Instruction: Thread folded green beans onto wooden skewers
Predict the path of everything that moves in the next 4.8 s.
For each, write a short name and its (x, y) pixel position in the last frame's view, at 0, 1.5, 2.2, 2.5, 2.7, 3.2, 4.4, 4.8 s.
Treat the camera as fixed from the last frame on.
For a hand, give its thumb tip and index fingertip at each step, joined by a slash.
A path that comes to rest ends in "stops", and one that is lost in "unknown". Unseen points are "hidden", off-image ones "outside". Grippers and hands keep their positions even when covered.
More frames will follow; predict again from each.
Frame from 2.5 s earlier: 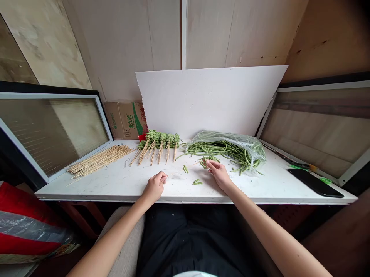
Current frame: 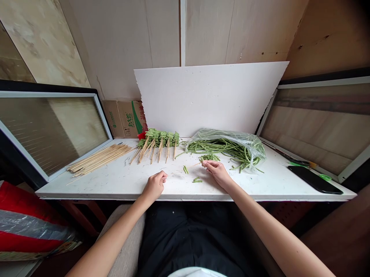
short green bean piece: (202, 162) (200, 164) (190, 171) (190, 170) (189, 169) (188, 166) stops
short green bean piece: (197, 179) (197, 179) (197, 179) (197, 179) (197, 179) (198, 179) (204, 162) (204, 162)
right hand: (205, 163)/(202, 164) (201, 165)/(201, 168) (189, 171)/(190, 174) (187, 175)/(191, 176) (187, 175)/(190, 175) (196, 177)/(195, 178) (205, 161)/(204, 164) (205, 161)/(204, 164)

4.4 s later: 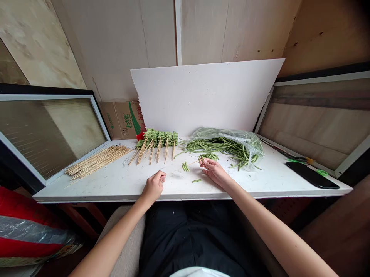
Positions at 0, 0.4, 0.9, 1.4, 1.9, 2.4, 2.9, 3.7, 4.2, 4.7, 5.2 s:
short green bean piece: (203, 161) (203, 161) (202, 162) (201, 161) (200, 162) (192, 167) (189, 169) hidden hidden hidden hidden
short green bean piece: (197, 181) (197, 181) (197, 181) (197, 181) (197, 181) (197, 181) (197, 181) (199, 167) (203, 161) stops
right hand: (204, 160)/(203, 164) (204, 161)/(203, 163) (204, 160)/(202, 162) (203, 161)/(201, 162) (201, 161)/(200, 164) (194, 164)/(194, 169) (189, 168)/(190, 172) (197, 169)/(197, 169) (204, 163)/(204, 164) stops

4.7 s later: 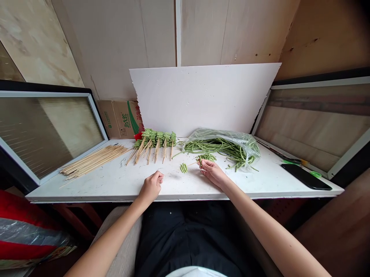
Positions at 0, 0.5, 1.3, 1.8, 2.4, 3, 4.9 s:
wooden skewer with green bean pieces: (182, 168) (182, 169) (182, 169) (181, 169) (182, 171) (183, 169) (164, 172)
short green bean piece: (201, 162) (200, 163) (198, 162) (197, 162) (192, 165) (189, 168) hidden
right hand: (202, 162)/(201, 165) (202, 161)/(200, 163) (201, 162)/(198, 164) (198, 162)/(197, 164) (193, 165)/(192, 170) (191, 167)/(189, 170) (198, 165)/(195, 164)

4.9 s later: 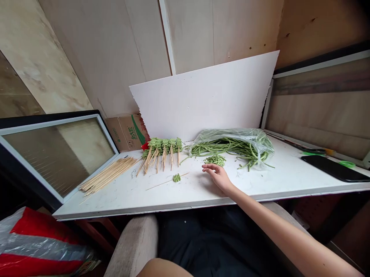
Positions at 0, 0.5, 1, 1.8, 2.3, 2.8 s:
right hand: (206, 170)/(203, 169) (206, 169)/(203, 169) (207, 166)/(202, 169) (223, 152)/(217, 152) (243, 137)/(237, 132) (239, 147)/(236, 146)

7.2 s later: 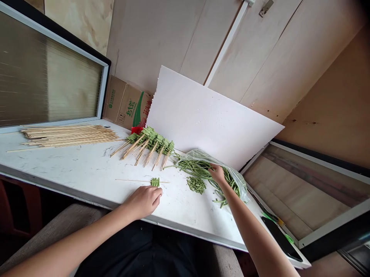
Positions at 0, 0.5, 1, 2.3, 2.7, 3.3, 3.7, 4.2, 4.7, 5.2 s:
long whole green bean: hidden hidden hidden (217, 158) (222, 140) (173, 147) (165, 147) (152, 139) stops
left hand: (158, 195)/(157, 200) (158, 195)/(157, 200) (158, 195)/(157, 200) (158, 196)/(157, 201) (159, 195)/(159, 198) (158, 162)/(157, 156) (151, 157)/(151, 153) (134, 145)/(134, 144) stops
right hand: (209, 169)/(209, 166) (206, 179)/(205, 176) (203, 175)/(204, 174) (213, 159)/(215, 160) (220, 140)/(221, 142) (160, 157)/(157, 159) (158, 156)/(155, 152) (190, 169)/(191, 169) (197, 163)/(197, 165) (196, 162)/(198, 164)

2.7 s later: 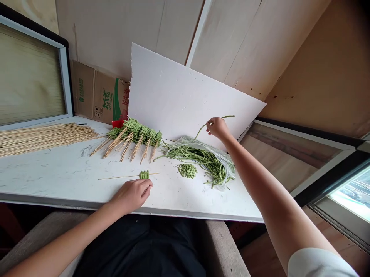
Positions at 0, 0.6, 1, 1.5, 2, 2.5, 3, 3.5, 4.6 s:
long whole green bean: (208, 123) (154, 137) (147, 138) (130, 131) (127, 130) (129, 133) (135, 139) (139, 148) (143, 152)
left hand: (149, 187)/(150, 190) (139, 154)/(138, 148) (131, 149)/(131, 146) (109, 139)/(111, 139) (108, 139)/(110, 138) (109, 140)/(111, 138) (118, 146)/(118, 144) (122, 152)/(123, 150) (126, 157)/(127, 155)
right hand: (206, 123)/(207, 125) (141, 148)/(139, 151) (139, 147)/(136, 144) (180, 157)/(182, 157) (186, 150)/(186, 151) (186, 149)/(188, 151) (210, 144)/(210, 149) (213, 178)/(209, 175) (205, 164)/(201, 163)

